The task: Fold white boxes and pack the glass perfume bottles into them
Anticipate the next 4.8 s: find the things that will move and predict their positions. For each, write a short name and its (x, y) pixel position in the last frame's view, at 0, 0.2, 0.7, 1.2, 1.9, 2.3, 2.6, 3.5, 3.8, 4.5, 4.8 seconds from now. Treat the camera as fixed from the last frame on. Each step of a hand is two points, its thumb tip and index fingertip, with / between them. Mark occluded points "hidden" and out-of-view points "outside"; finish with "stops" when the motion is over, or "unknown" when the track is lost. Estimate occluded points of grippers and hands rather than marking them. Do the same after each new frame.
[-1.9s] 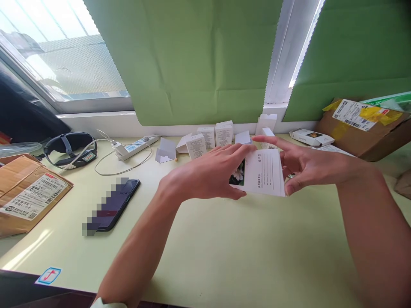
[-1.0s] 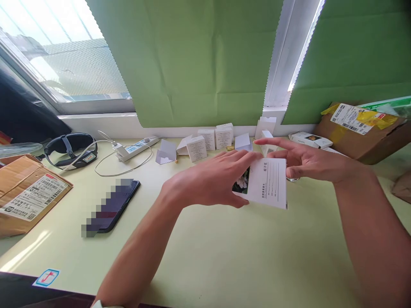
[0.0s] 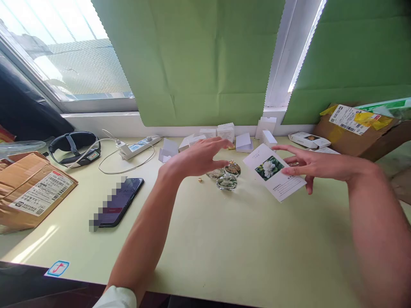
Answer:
white perfume box with flower picture: (275, 173) (268, 174) (268, 174) (268, 174) (268, 174) (268, 174) (268, 174) (264, 177) (268, 183) (266, 201) (266, 201)
left hand: (227, 162)/(232, 150) (214, 156)/(216, 150) (205, 154)/(207, 152) (212, 153)/(213, 150) (216, 157)/(218, 153) (214, 156)/(216, 153) (217, 158)/(219, 155) (219, 160)/(221, 156) (221, 161)/(223, 157) (227, 164)/(229, 160) (225, 161)/(225, 158)
right hand: (282, 170)/(272, 147) (281, 162)/(278, 144) (282, 149)/(278, 144) unknown

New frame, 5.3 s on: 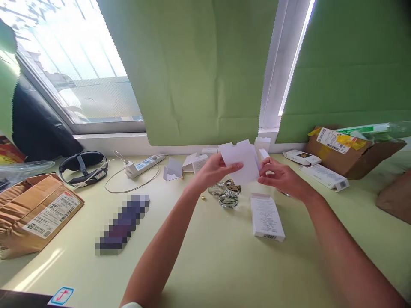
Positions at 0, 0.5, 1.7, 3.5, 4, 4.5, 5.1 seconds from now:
white perfume box with flower picture: (266, 217) (266, 217) (266, 217) (265, 204) (265, 205) (263, 204) (263, 208)
plain white folded cardboard insert: (240, 163) (261, 170) (271, 184) (281, 175) (273, 178) (267, 181) (265, 181)
left hand: (245, 165)/(244, 158) (257, 183)/(256, 172) (261, 178)/(246, 146) (265, 199)/(273, 196) (255, 194)/(262, 193) (257, 194)/(266, 190) (260, 195)/(263, 189)
right hand: (262, 178)/(264, 179) (273, 189)/(247, 173) (261, 185)/(248, 160) (285, 179)/(274, 168) unknown

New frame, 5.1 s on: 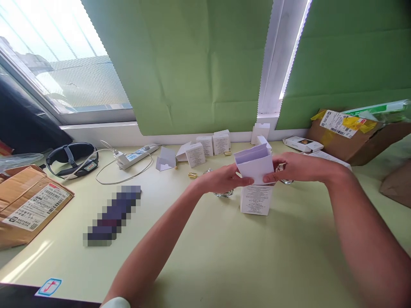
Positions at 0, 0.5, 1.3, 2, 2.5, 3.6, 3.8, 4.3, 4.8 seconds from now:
white perfume box with flower picture: (256, 198) (254, 194) (254, 185) (254, 184) (255, 185) (252, 189) (252, 189) (252, 188) (259, 167)
plain white folded cardboard insert: (255, 165) (257, 164) (254, 159) (257, 163) (258, 167) (255, 176) (256, 178) (255, 179) (259, 168)
left hand: (254, 183)/(258, 177) (253, 179)/(259, 173) (256, 171)/(261, 168) (256, 164)/(255, 176) unknown
right hand: (267, 183)/(261, 178) (267, 178)/(259, 173) (264, 178)/(259, 175) (267, 184)/(261, 176) (269, 170)/(266, 172) (264, 185)/(266, 185) (264, 186)/(265, 183) (263, 183)/(268, 180) (259, 163)/(268, 163)

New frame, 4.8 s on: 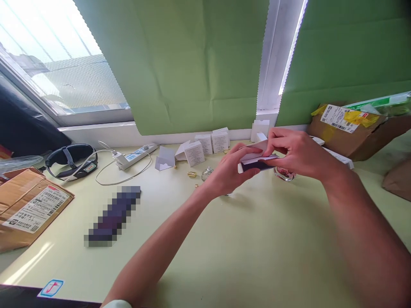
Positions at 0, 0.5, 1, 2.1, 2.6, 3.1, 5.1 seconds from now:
white perfume box with flower picture: (258, 164) (263, 186) (260, 185) (259, 180) (256, 180) (257, 180) (255, 150)
plain white folded cardboard insert: (259, 165) (265, 179) (261, 175) (258, 169) (255, 169) (257, 169) (257, 151)
left hand: (258, 170)/(264, 155) (267, 187)/(272, 173) (265, 180)/(265, 168) (258, 174)/(262, 160) (256, 175)/(259, 161) (258, 177)/(262, 161) (239, 153)/(259, 147)
right hand: (258, 161)/(267, 160) (265, 176)/(274, 177) (265, 171)/(270, 173) (257, 168)/(265, 170) (254, 169)/(260, 169) (257, 169)/(265, 169) (260, 159)/(255, 149)

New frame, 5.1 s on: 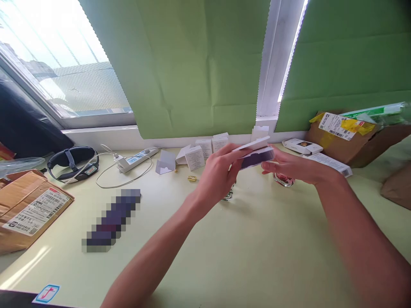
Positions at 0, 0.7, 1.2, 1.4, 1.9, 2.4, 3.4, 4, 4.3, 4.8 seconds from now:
white perfume box with flower picture: (255, 157) (255, 157) (259, 156) (258, 156) (250, 159) (255, 159) (254, 162) (263, 166) (263, 164) (256, 162)
plain white folded cardboard insert: (256, 158) (255, 162) (259, 162) (259, 162) (250, 164) (255, 165) (254, 169) (262, 173) (263, 171) (257, 161)
left hand: (239, 160)/(258, 155) (235, 161)/(244, 159) (233, 165)/(248, 161) (232, 165)/(247, 162) (230, 164)/(240, 162) (224, 167)/(242, 163) (233, 166)/(246, 164) (227, 174)/(247, 167) (233, 174)/(247, 167) (242, 161)/(247, 161)
right hand: (259, 166)/(255, 155) (249, 168)/(245, 161) (251, 167)/(248, 156) (250, 167)/(247, 158) (242, 172)/(237, 163) (250, 178)/(246, 169) (250, 176)/(246, 166) (254, 184)/(246, 175) (255, 184)/(249, 176) (250, 181)/(243, 170)

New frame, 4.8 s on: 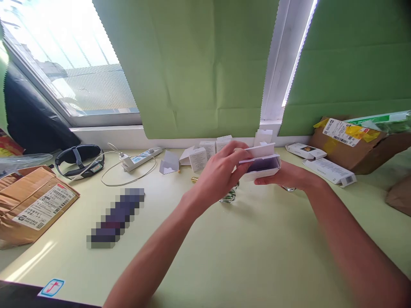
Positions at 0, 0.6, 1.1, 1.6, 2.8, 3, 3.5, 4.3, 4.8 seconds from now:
white perfume box with flower picture: (261, 165) (256, 192) (257, 191) (257, 191) (255, 191) (253, 191) (259, 191) stops
plain white folded cardboard insert: (262, 164) (259, 184) stops
left hand: (248, 164)/(253, 163) (252, 180)/(256, 184) (252, 184)/(256, 181) (252, 183)/(257, 181) (254, 181)/(254, 183) (251, 175)/(253, 180) (254, 180)/(252, 187) (225, 155)/(228, 155) (204, 175)/(208, 169)
right hand: (254, 183)/(247, 173) (268, 192)/(253, 176) (260, 186)/(248, 170) (263, 180)/(252, 166) (265, 186)/(251, 165) (268, 195)/(249, 168) (266, 201)/(253, 192) (305, 171)/(297, 159) (321, 131)/(322, 123)

